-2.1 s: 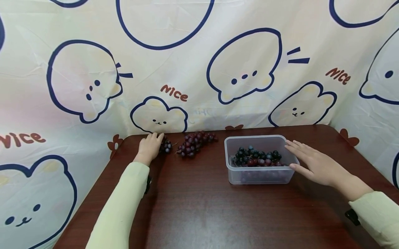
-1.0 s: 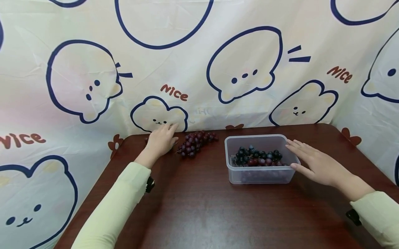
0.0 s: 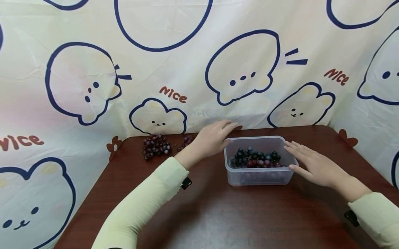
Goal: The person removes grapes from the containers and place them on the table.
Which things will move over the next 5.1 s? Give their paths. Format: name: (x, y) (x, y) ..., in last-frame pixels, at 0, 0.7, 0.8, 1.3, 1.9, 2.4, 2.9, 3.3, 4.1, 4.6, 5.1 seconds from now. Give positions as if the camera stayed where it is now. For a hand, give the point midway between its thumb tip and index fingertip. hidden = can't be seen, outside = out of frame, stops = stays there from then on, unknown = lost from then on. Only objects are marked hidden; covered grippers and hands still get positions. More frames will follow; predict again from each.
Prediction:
left hand: (231, 132) (252, 145) (253, 147) (252, 152) (249, 155) (249, 156) (251, 156) (250, 156) (248, 156) (249, 152) (252, 149)

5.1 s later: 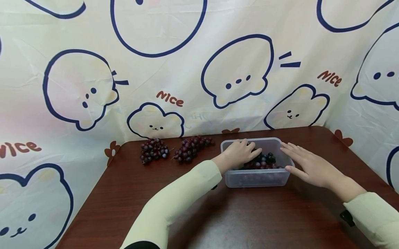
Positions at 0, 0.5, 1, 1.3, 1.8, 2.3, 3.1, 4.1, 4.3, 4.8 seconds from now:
dark blue-black grape bunch: (257, 157) (254, 152) (252, 149) (252, 147) (251, 143) (253, 140) (242, 141) (232, 141) (230, 138) (219, 134)
left hand: (249, 151) (249, 146) (250, 145) (250, 143) (250, 143) (247, 137) (242, 140) (234, 138) (230, 136) (215, 130)

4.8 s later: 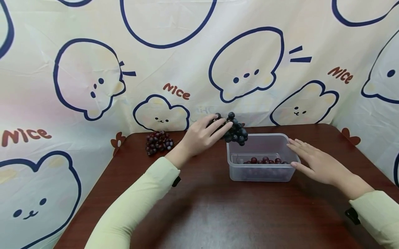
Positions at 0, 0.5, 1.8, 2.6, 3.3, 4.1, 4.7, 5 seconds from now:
dark blue-black grape bunch: (227, 129) (212, 129) (200, 142) (200, 151) (199, 160) (198, 163) (199, 164) (202, 164)
left hand: (222, 124) (208, 124) (198, 138) (200, 148) (196, 156) (192, 160) (188, 163) (187, 163)

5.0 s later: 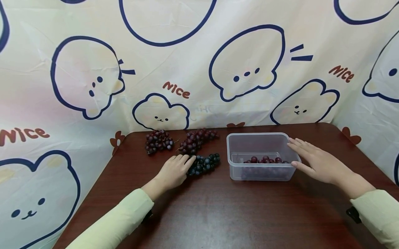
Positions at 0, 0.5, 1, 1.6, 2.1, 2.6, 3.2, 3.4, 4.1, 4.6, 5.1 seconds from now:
left hand: (187, 162) (187, 164) (189, 165) (192, 166) (199, 161) (217, 155) (243, 144) (249, 145) (260, 151) (260, 160) (261, 162)

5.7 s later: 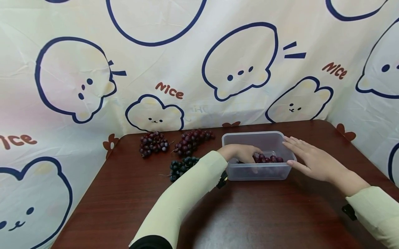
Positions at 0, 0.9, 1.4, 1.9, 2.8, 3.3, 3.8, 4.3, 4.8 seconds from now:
red grape bunch: (260, 160) (260, 160) (260, 160) (260, 157) (258, 152) (257, 149) (255, 143) (253, 140) (253, 135)
left hand: (257, 162) (257, 162) (259, 160) (260, 157) (257, 149) (257, 148) (254, 141) (252, 136) (252, 132)

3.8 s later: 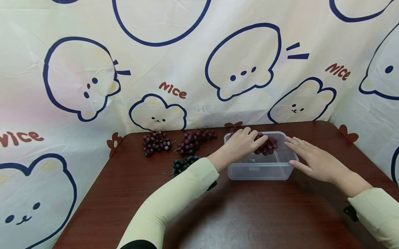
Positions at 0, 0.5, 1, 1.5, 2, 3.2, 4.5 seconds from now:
red grape bunch: (257, 143) (256, 140) (256, 134) (249, 132) (241, 127) (198, 120) (166, 131)
left hand: (257, 141) (255, 136) (254, 131) (248, 128) (239, 123) (195, 116) (165, 129)

